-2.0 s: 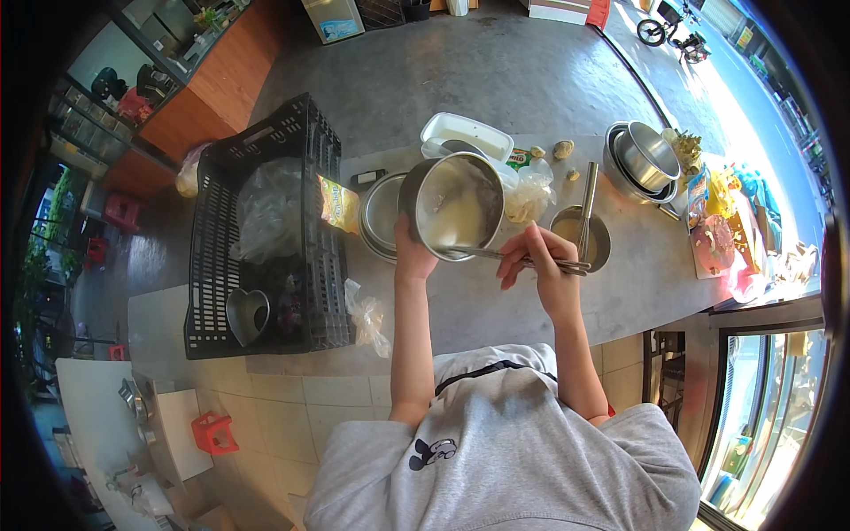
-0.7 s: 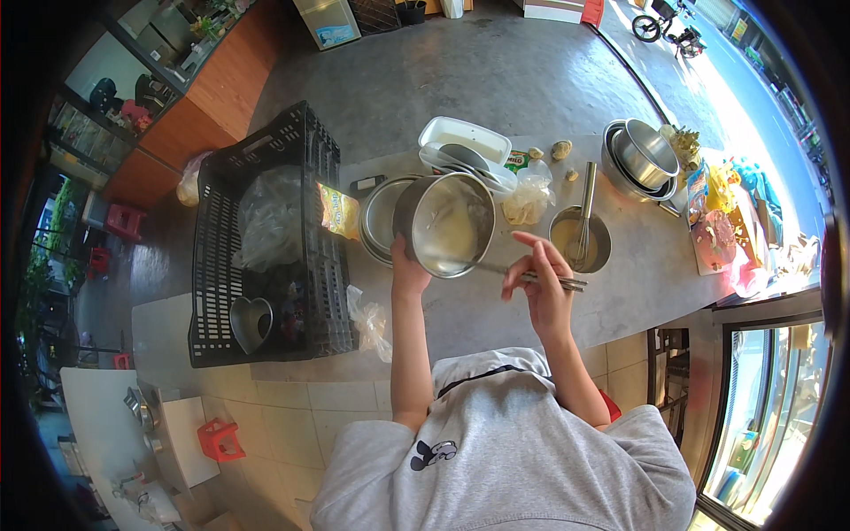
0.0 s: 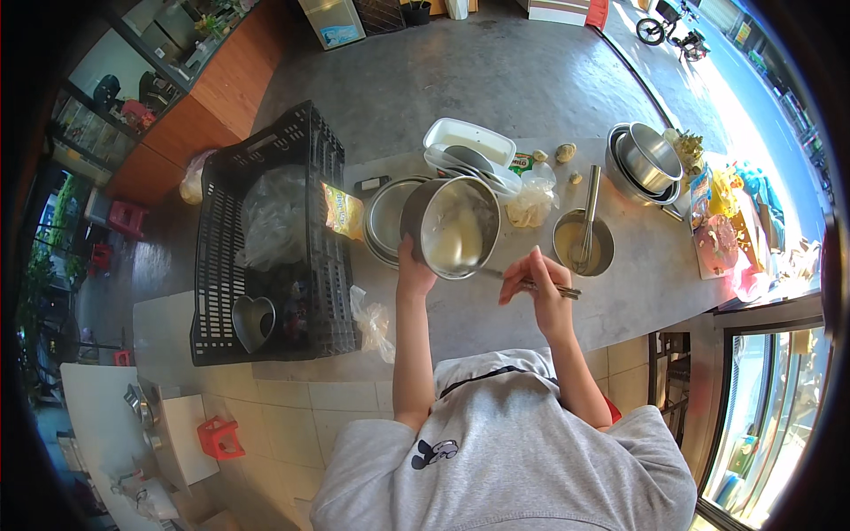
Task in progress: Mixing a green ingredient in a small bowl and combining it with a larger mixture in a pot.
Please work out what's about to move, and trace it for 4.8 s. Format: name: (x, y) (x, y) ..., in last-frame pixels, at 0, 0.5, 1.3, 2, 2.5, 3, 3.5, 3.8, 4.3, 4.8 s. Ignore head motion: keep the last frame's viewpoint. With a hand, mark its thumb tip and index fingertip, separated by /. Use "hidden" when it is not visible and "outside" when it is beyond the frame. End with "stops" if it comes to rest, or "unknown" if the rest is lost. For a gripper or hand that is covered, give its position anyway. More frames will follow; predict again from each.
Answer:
metal chopsticks: (515, 280) (510, 276) (534, 267) (510, 272) (521, 267) (514, 282) (511, 279) (512, 277) (514, 261) (532, 263)
right hand: (543, 247)/(515, 264) (555, 244)/(521, 273) (562, 240)/(529, 275) (553, 241)/(526, 278) (536, 247)/(518, 275) (560, 248)/(535, 289) (560, 249)/(533, 286) (563, 246)/(531, 284) (539, 244)/(519, 273) (553, 252)/(526, 281)

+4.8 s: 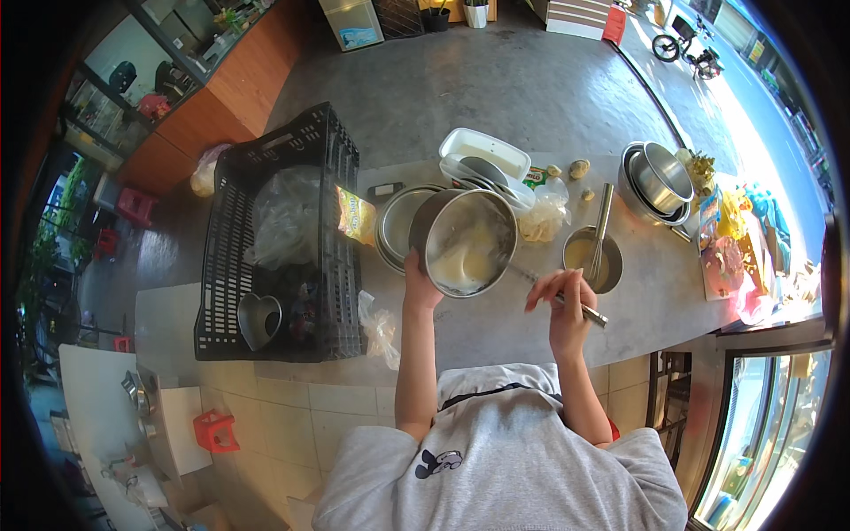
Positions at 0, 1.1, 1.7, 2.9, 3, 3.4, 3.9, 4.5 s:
steel mixing pot with pale foam: (466, 243) (436, 245) (440, 249) (443, 245) (444, 244) (450, 250) (443, 249) (451, 246)
metal chopsticks: (542, 283) (508, 290) (500, 301) (500, 294) (514, 282) (501, 289) (500, 289) (528, 278)
left hand: (409, 246)/(436, 230) (382, 257)/(407, 236) (388, 258)/(409, 240) (389, 250)/(418, 229) stops
right hand: (563, 273)/(535, 300) (529, 284)/(509, 298) (535, 281)/(513, 297) (523, 272)/(504, 295) (532, 267)/(510, 288) (536, 261)/(512, 285) (539, 261)/(515, 290) (546, 261)/(521, 288)

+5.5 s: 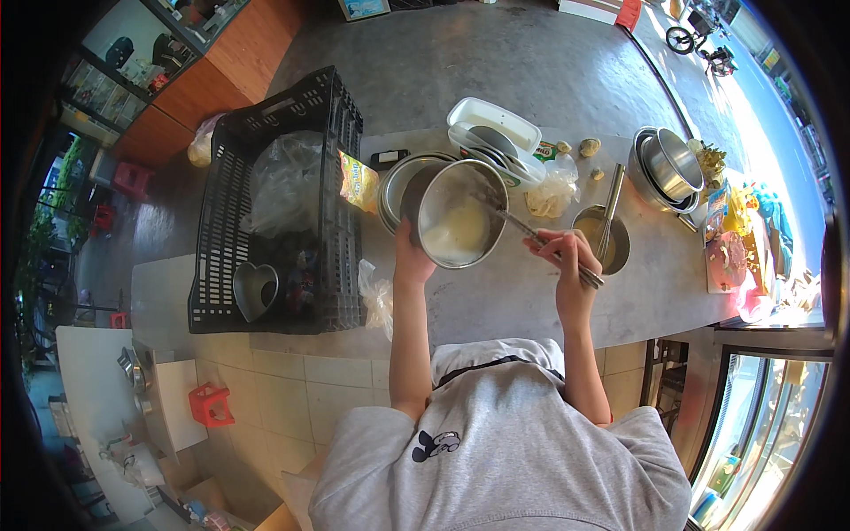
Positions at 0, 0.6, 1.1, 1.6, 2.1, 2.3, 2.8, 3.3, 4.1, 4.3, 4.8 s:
metal chopsticks: (537, 238) (528, 261) (527, 260) (546, 248) (537, 246) (514, 264) (517, 274) (542, 265) (553, 253) (528, 266) (527, 268)
left hand: (398, 213)/(427, 197) (403, 216)/(431, 201) (401, 214)/(428, 197) (401, 213)/(429, 197) (400, 213)/(428, 197) (399, 212)/(426, 196) (410, 230)/(433, 214) (413, 219)/(441, 201) (406, 214)/(434, 196) stops
right hand: (566, 236)/(541, 255) (562, 239)/(537, 262) (570, 237)/(537, 261) (564, 236)/(544, 253) (552, 239)/(532, 254) (553, 240)/(531, 258) (548, 245)/(535, 267) (562, 245)/(544, 272) (586, 238)/(547, 267) (574, 237)/(544, 272) (550, 245)/(548, 270)

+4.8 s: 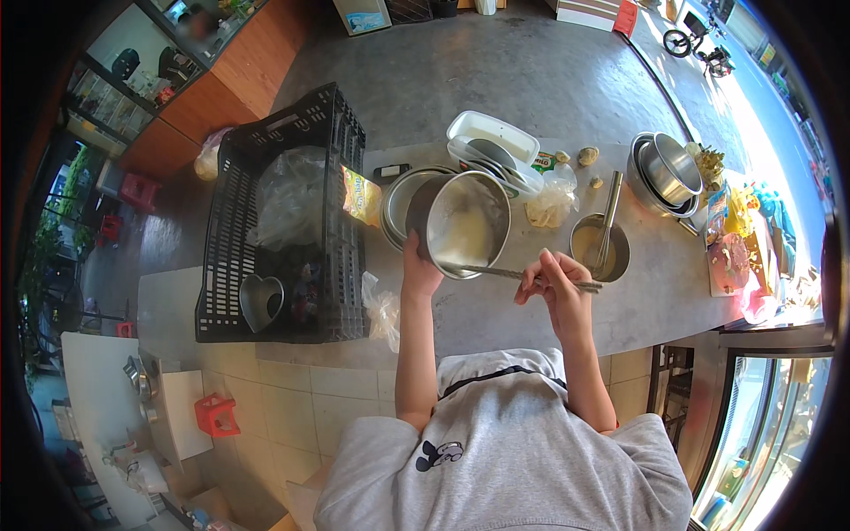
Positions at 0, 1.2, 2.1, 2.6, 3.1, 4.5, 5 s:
metal chopsticks: (523, 276) (518, 271) (538, 251) (515, 259) (520, 275) (528, 269) (517, 273)
right hand: (546, 253)/(544, 278) (566, 239)/(535, 280) (576, 236)/(547, 278) (512, 255)/(517, 276) (562, 245)/(537, 282) (552, 243)/(528, 277) (553, 245)/(531, 277)

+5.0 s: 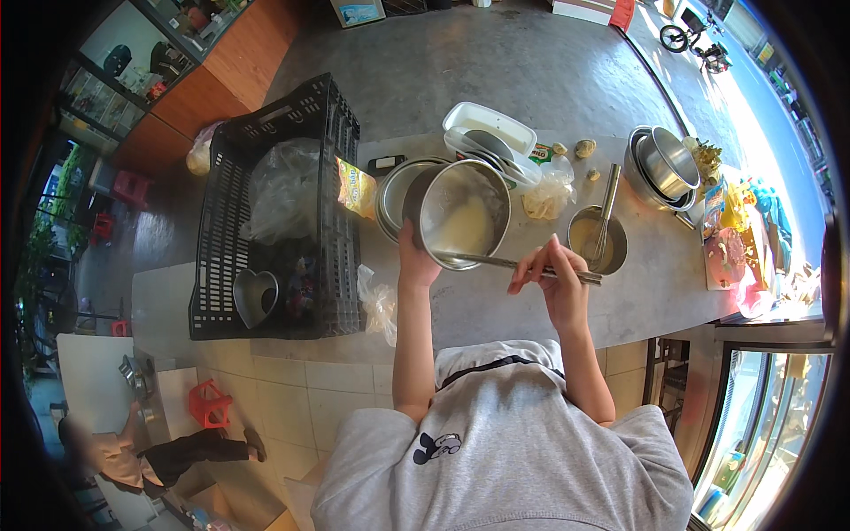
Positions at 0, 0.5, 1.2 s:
metal chopsticks: (519, 265) (532, 251) (547, 260)

